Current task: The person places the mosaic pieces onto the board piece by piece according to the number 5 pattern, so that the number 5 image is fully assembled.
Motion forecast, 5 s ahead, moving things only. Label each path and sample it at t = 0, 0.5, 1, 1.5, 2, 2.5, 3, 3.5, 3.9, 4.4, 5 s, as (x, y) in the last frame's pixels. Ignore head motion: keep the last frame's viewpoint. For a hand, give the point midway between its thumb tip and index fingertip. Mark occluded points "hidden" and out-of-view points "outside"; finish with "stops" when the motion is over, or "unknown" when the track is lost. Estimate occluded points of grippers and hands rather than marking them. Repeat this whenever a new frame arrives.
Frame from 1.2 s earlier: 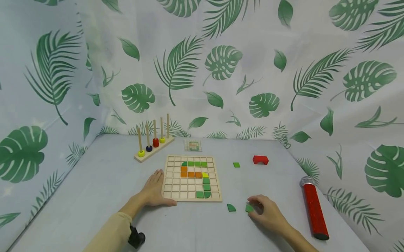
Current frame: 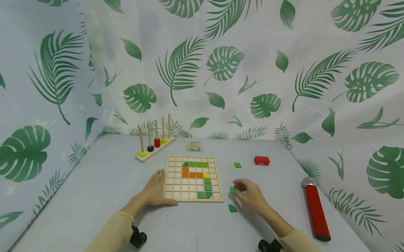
green square mosaic tile: (233, 190) (218, 187) (203, 190) (193, 194) stops
right hand: (240, 188) (225, 185) (209, 188) (200, 191) (199, 192) (206, 186) (224, 187) (235, 196) (237, 204) stops

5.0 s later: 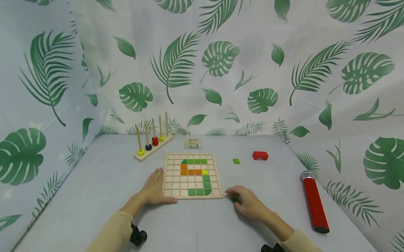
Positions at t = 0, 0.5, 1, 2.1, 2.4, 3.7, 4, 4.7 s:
green quarter-circle mosaic tile: (235, 199) (234, 197) (228, 191) (185, 190) stops
right hand: (236, 197) (238, 194) (233, 188) (190, 187) (188, 188) (202, 171) (216, 163) (237, 161)

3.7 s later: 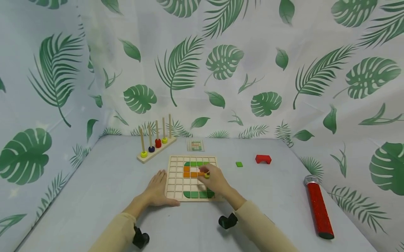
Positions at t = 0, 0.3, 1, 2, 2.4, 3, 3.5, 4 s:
light green square mosaic tile: (239, 165) (239, 165) (239, 165) (240, 165) (235, 163) (216, 163) (200, 170) (187, 185)
right hand: (205, 173) (219, 166) (240, 164) (250, 164) (244, 161) (225, 161) (208, 167) (194, 182)

